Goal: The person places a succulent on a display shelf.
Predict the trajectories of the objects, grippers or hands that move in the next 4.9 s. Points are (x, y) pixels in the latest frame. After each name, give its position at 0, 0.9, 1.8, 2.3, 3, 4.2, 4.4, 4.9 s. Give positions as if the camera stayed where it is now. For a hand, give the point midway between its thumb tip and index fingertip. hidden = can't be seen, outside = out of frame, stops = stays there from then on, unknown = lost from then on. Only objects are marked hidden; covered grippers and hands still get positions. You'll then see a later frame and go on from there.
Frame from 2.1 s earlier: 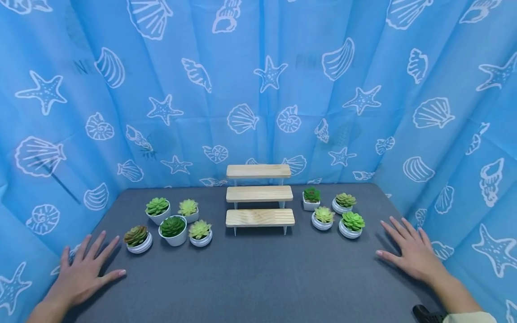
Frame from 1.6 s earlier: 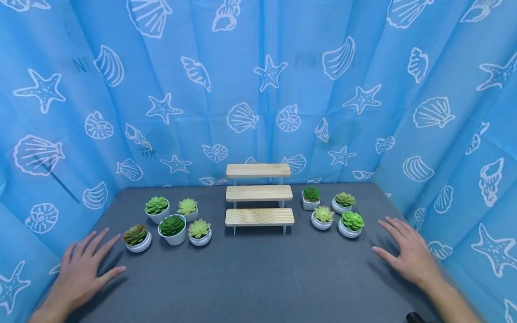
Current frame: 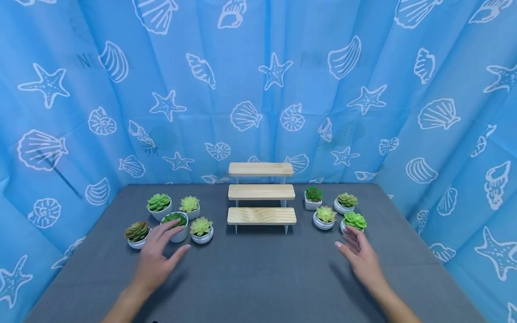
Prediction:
pale green succulent in round white pot: (325, 217) (325, 217) (325, 217) (321, 215) (320, 208) (302, 166) (298, 161) (282, 161)
left hand: (192, 236) (232, 227) (241, 210) stops
right hand: (346, 233) (334, 221) (329, 213) (327, 215) (325, 208) (306, 165) (302, 160) (288, 159)

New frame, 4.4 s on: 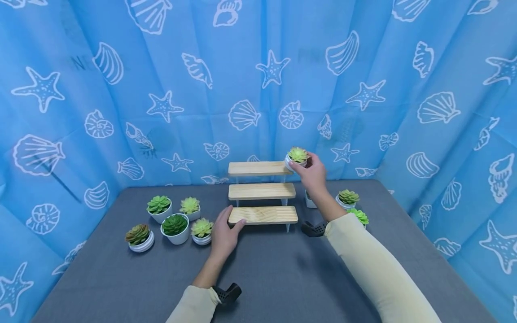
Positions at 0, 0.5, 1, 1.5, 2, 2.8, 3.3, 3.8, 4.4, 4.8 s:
pale green succulent in round white pot: (297, 160) (281, 160) (270, 159) (253, 160) (244, 159) stops
right hand: (302, 158) (287, 157) (275, 158) (257, 157) (250, 158) (261, 159) (282, 172) (305, 194) (318, 203) (323, 200)

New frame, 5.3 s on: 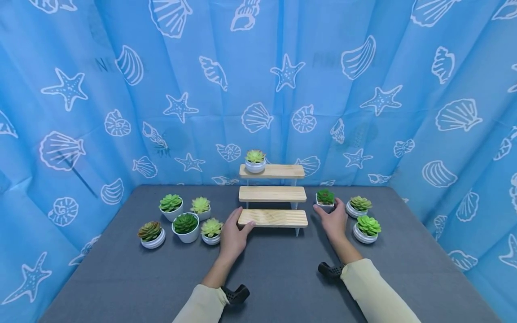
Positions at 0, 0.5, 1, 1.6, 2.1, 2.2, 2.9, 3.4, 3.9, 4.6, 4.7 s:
dark green succulent in square white pot: (325, 200) (325, 200) (326, 201) (325, 202) (324, 184) (322, 180) (305, 161) (291, 161) (282, 162) (277, 162) (277, 161)
right hand: (332, 202) (332, 201) (333, 205) (334, 204) (333, 187) (331, 182) (315, 162) (303, 160) (295, 159) (289, 158) (291, 158)

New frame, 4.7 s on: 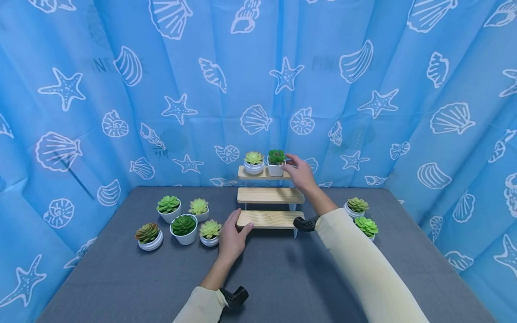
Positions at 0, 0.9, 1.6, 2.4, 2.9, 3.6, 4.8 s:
bright green succulent in round white pot: (366, 229) (366, 229) (366, 229) (366, 229) (366, 229) (365, 232) (334, 207)
right hand: (289, 159) (320, 171) (356, 197) (377, 227) (373, 230) (372, 235) (340, 207)

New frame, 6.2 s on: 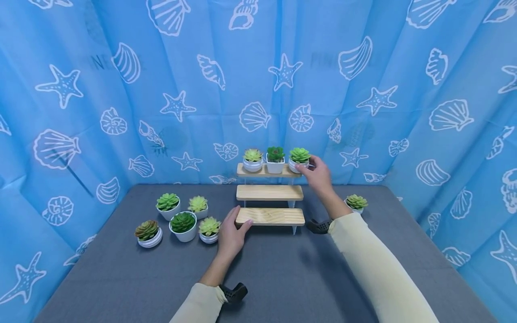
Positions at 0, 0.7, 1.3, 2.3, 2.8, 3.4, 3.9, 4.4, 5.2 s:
olive green succulent in round white pot: (355, 205) (355, 205) (355, 205) (355, 205) (355, 205) (355, 205) (355, 205) (355, 206) (335, 204)
right hand: (306, 161) (303, 160) (305, 161) (344, 171) (360, 184) (365, 199) (363, 202) (361, 206) (340, 203)

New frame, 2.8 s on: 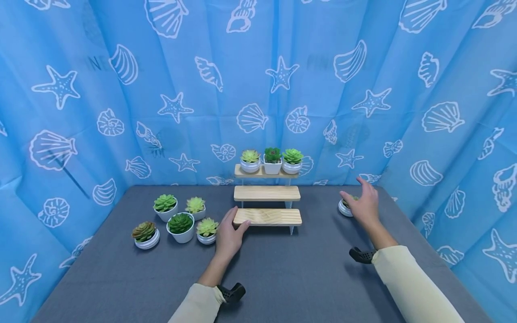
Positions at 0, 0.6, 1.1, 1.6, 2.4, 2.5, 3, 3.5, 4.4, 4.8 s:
olive green succulent in round white pot: (349, 206) (349, 206) (349, 206) (351, 206) (331, 204) (328, 201) (313, 190) (300, 187) (292, 184) (291, 185)
right hand: (355, 184) (361, 199) (359, 202) (356, 206) (336, 203) (333, 200) (316, 189) (304, 185) (298, 185) (298, 185)

